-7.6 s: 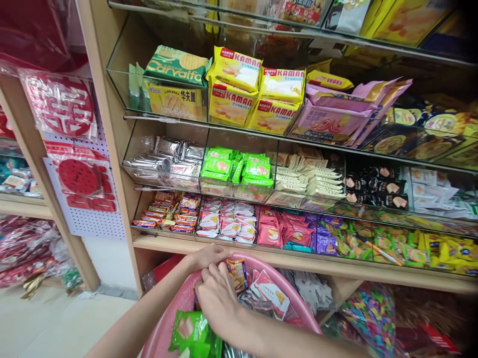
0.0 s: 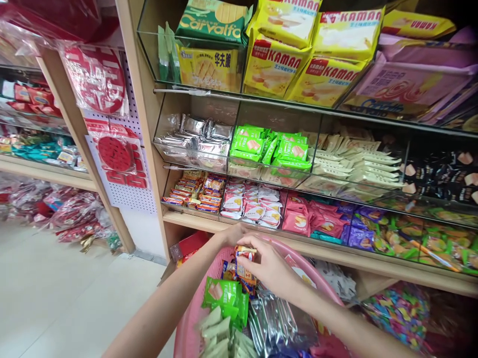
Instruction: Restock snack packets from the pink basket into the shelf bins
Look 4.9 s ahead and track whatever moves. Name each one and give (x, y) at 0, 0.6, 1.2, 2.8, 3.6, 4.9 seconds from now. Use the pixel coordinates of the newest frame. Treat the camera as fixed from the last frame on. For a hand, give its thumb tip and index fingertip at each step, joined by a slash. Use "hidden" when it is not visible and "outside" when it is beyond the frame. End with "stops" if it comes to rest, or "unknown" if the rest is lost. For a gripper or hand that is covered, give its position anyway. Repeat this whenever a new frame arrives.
pink plastic basket: hidden (258, 318) (258, 318) hidden (263, 317) (258, 295)
orange and blue biscuit packet: (246, 265) (240, 261) (242, 269) (235, 263) (238, 258) (238, 275)
right hand: (242, 257)/(236, 246) (234, 255)/(229, 244) (241, 267)/(233, 257) (233, 268)/(228, 266) (238, 266)/(230, 263) (254, 267)/(247, 259)

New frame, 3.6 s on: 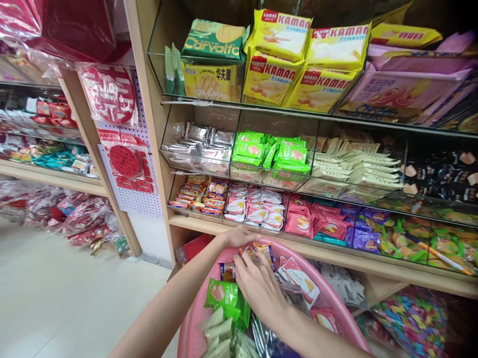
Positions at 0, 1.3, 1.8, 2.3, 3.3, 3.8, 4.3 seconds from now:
pink plastic basket: (267, 318) (263, 297) (260, 285) (268, 299) (265, 279) (269, 281) (266, 263)
orange and blue biscuit packet: (243, 260) (243, 276) (247, 269) stops
left hand: (265, 238)/(250, 249) (264, 238)/(249, 248) (264, 236)/(248, 246) (267, 236)/(252, 248) (266, 234)/(246, 239) stops
right hand: (242, 267)/(235, 264) (257, 267)/(250, 260) unknown

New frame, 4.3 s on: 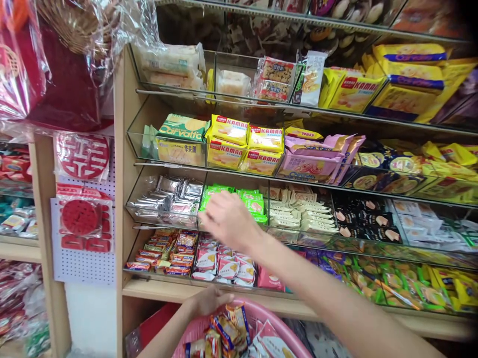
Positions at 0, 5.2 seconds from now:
right hand: (201, 213)/(210, 222) (229, 184)/(233, 184)

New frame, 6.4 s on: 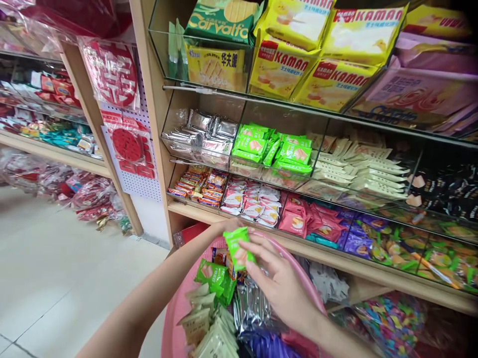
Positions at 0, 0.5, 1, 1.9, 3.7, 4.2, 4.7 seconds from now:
pink plastic basket: (243, 310) (243, 306) (244, 300) (245, 300) (248, 259) (248, 263) (249, 266)
green snack packet: (239, 248) (223, 271) (210, 274) (203, 269) (210, 264) stops
right hand: (248, 262)/(237, 244) (232, 273)/(233, 268) (217, 270)/(204, 270) (212, 272)/(206, 267) unknown

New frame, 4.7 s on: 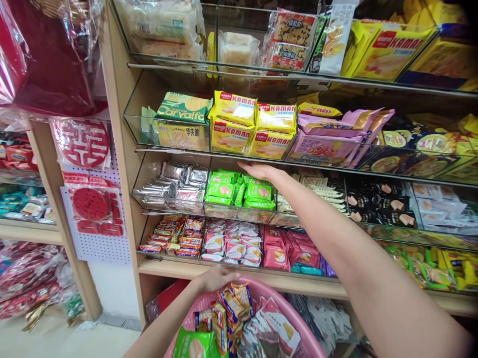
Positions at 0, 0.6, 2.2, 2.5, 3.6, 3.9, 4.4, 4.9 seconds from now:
pink plastic basket: (243, 328) (243, 332) outside outside outside outside outside outside
green snack packet: hidden hidden (262, 196) (210, 322) (199, 348) (193, 355) outside outside
left hand: (242, 276)/(223, 284) (242, 276)/(222, 283) (243, 278)/(232, 291) (243, 277)/(229, 291) stops
right hand: (236, 161)/(243, 162) (239, 161)/(241, 162) (264, 229)/(261, 205) (223, 328)/(206, 324) (197, 357)/(195, 345) outside/(191, 336) outside/(188, 341) (200, 340)/(193, 348)

